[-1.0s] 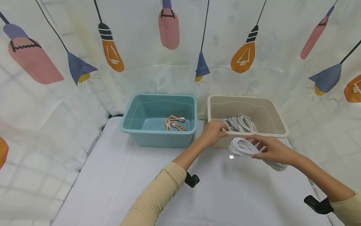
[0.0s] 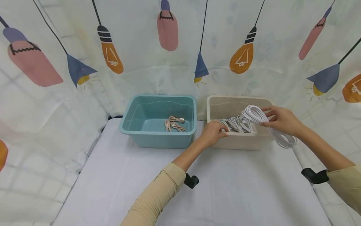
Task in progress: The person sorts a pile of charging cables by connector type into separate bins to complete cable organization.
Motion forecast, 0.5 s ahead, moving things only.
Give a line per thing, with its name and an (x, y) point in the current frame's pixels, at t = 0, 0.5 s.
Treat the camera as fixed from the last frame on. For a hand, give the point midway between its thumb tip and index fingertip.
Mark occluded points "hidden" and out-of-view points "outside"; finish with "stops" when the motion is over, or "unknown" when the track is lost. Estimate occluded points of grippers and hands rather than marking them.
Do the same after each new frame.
coiled white USB cable: (270, 125) (270, 113)
right hand: (257, 118) (261, 104)

